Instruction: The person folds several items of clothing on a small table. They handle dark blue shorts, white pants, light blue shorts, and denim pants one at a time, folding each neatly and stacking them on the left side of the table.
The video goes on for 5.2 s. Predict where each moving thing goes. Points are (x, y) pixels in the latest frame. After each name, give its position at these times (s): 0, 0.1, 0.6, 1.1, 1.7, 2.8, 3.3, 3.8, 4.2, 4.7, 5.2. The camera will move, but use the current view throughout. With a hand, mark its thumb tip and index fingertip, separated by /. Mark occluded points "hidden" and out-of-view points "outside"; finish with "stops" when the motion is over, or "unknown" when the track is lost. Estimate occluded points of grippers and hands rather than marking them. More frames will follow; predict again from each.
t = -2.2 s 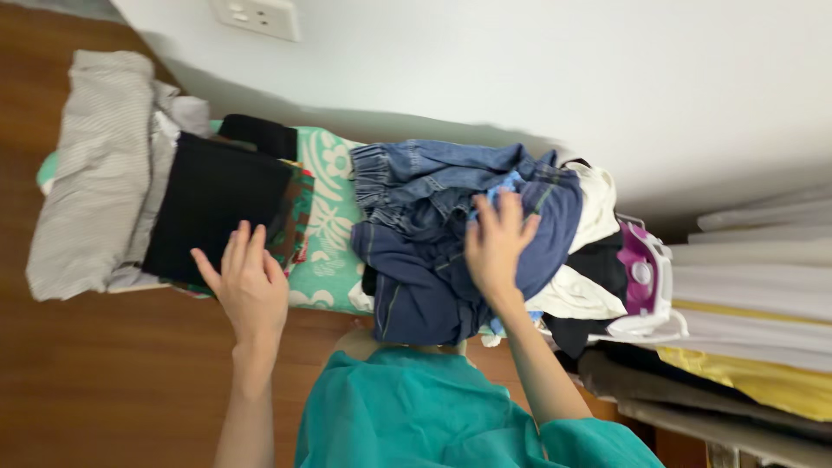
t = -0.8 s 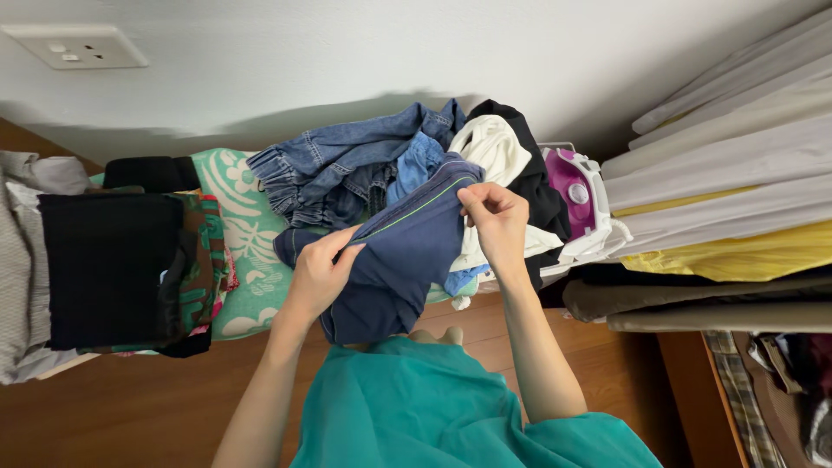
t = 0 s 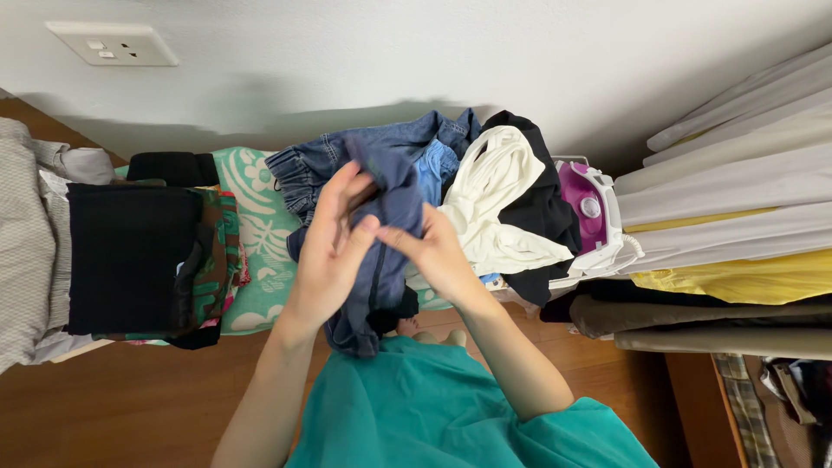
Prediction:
dark blue shorts: (374, 241) (386, 202) (351, 237) (339, 255) (342, 265) (354, 165) (347, 145) (324, 49) (353, 247) (343, 226) (337, 228)
left hand: (377, 221)/(364, 166) (387, 243)/(360, 183) (347, 269)/(356, 228) (292, 293)/(295, 249) (209, 243)/(244, 216) (330, 258)/(301, 195) (250, 107)/(210, 81) (199, 95)/(186, 62) (310, 345)/(333, 333) (306, 283)/(312, 264) (311, 290)/(293, 271)
right hand: (379, 228)/(376, 211) (401, 206)/(395, 192) (399, 224)/(421, 151) (387, 249)/(399, 230) (480, 320)/(464, 315) (383, 112)/(382, 71) (417, 25)/(416, 10) unknown

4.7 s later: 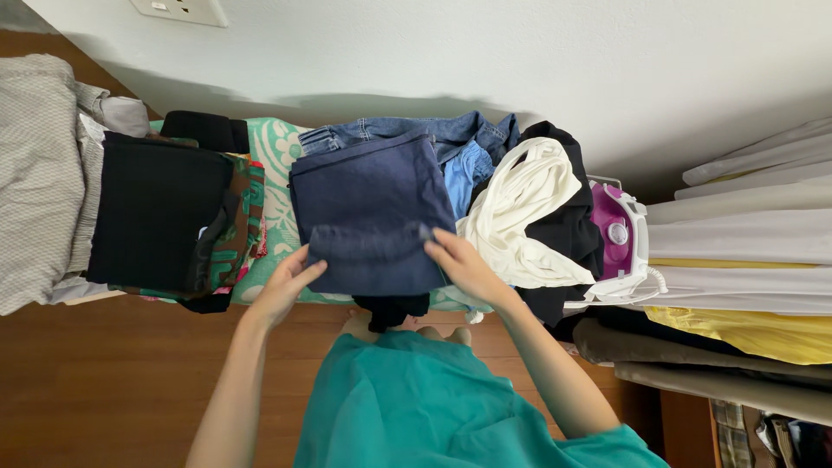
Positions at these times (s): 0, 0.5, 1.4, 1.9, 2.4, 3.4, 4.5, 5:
dark blue shorts: (372, 218) (365, 218) (362, 214) (352, 253) (353, 232) (127, 283) (31, 261) (31, 262)
left hand: (326, 270)/(335, 252) (329, 277)/(313, 255) (309, 279)/(332, 259) (288, 302)/(295, 286) (305, 240)/(275, 227) (58, 371)/(78, 325) outside (44, 316)/(4, 300)
right hand: (427, 252)/(431, 256) (414, 228)/(420, 204) (426, 275)/(407, 238) (413, 298)/(405, 280) (403, 217)/(416, 180) (179, 184)/(160, 184) (53, 165)/(31, 137) (36, 255)/(9, 219)

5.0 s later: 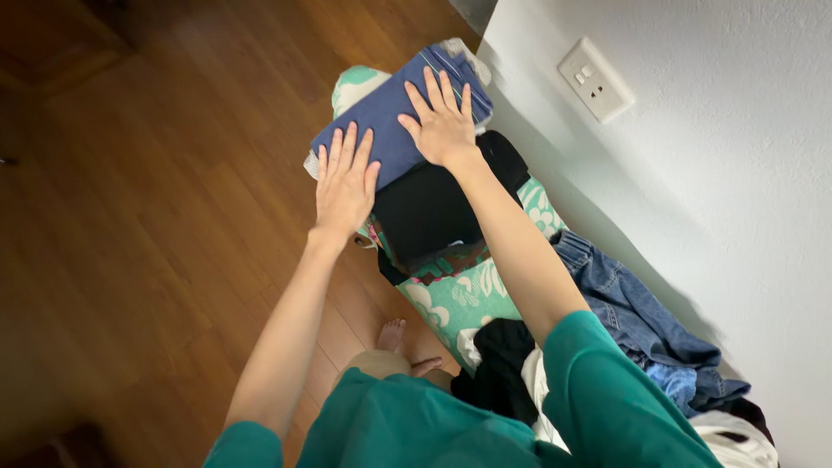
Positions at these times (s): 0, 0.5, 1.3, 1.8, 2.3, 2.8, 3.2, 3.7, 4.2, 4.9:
dark blue shorts: (397, 120) (453, 104) stops
white garment: (559, 409) (559, 409) (691, 444) outside outside outside outside outside (831, 427) outside
left hand: (377, 162)/(369, 130) (485, 235)/(495, 199) (574, 384)/(598, 365) (628, 462)/(636, 445) (647, 356)/(660, 320) (811, 216)/(804, 220) (771, 251)/(817, 249) (806, 356)/(814, 354) (709, 259)/(716, 260) outside
right hand: (400, 117)/(408, 80) (497, 223)/(525, 193) (656, 446)/(678, 437) outside outside outside outside (794, 394)/(826, 360) (785, 393)/(771, 368) outside

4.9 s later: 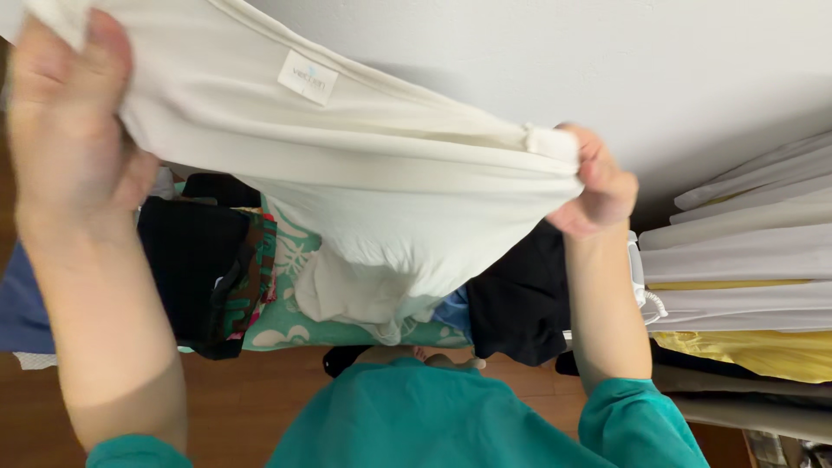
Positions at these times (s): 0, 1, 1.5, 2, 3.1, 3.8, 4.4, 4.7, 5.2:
white garment: (364, 182) (400, 275) (393, 278) (366, 296) (374, 242) (366, 267) (385, 207) (386, 212) (376, 264)
left hand: (114, 49)/(141, 11) (330, 334)/(344, 323) (400, 242)/(395, 237) (314, 275)/(299, 260) (360, 266)/(352, 240) (333, 241)/(337, 231) (237, 249)/(221, 255) (148, 251)/(157, 242) (116, 256)/(130, 245)
right hand: (595, 165)/(555, 159) (484, 282)/(478, 284) (455, 240)/(460, 232) (401, 279)/(406, 262) (415, 277)/(414, 267) (388, 271)/(377, 260) (561, 60)/(544, 56) (660, 73)/(644, 63) (552, 222)/(572, 219)

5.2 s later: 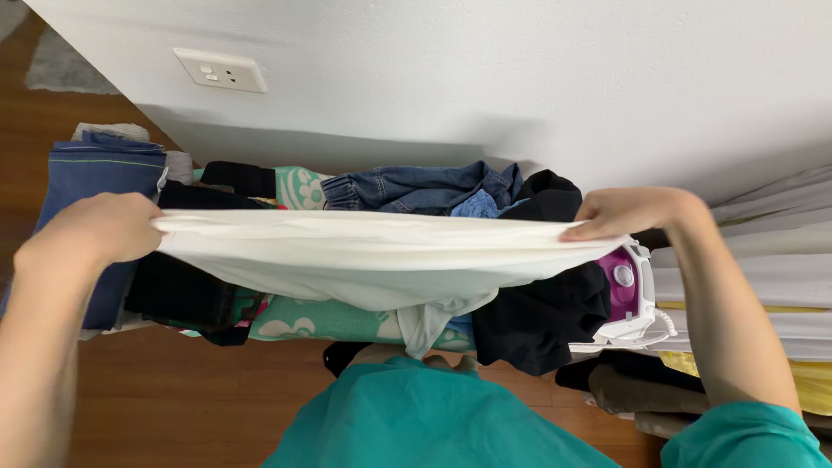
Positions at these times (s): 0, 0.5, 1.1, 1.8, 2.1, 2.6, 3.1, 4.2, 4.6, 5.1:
white garment: (397, 260) (414, 90) (439, 230) (438, 261) (441, 259) (435, 259) (413, 233) (437, 267) (440, 283) (441, 236)
left hand: (148, 232)/(160, 222) (108, 112)/(117, 60) (239, 297)/(255, 277) (327, 222)/(304, 206) (331, 202)/(321, 201) (300, 194)/(312, 194) (216, 161)/(229, 153) (232, 329)/(251, 320) (253, 346)/(269, 344) (313, 206)/(305, 196)
right hand: (574, 233)/(593, 232) (720, 96)/(711, 57) (641, 284)/(620, 268) (555, 202)/(561, 198) (551, 183)/(547, 201) (526, 192)/(532, 208) (647, 152)/(644, 166) (632, 350)/(623, 347) (623, 369)/(616, 370) (575, 197)/(568, 195)

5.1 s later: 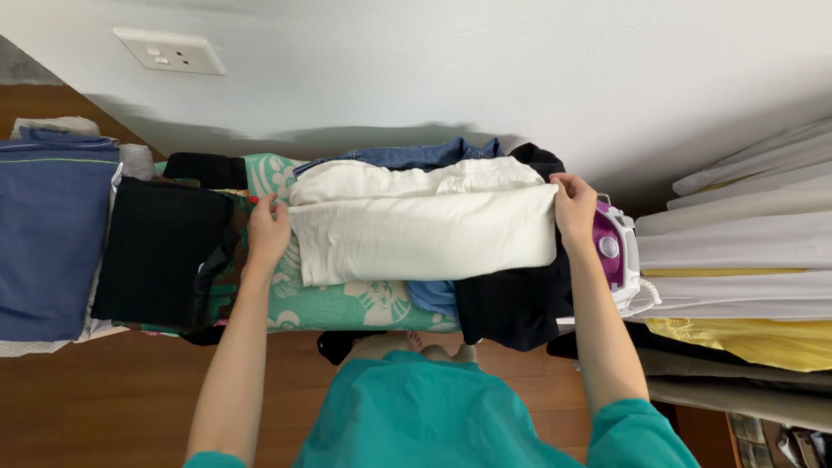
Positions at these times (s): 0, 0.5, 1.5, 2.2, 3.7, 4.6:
white garment: (422, 225) (424, 228) (425, 224) (429, 230) (449, 254) (448, 257)
left hand: (286, 201)/(277, 190) (291, 187)/(290, 185) (264, 161)/(264, 162) (324, 256)/(286, 233) (399, 276)/(387, 222) (388, 322)/(387, 299)
right hand: (556, 178)/(550, 177) (534, 179)/(531, 171) (559, 161)/(555, 165) (562, 232)/(574, 225) (526, 271)/(525, 248) (469, 205)/(466, 212)

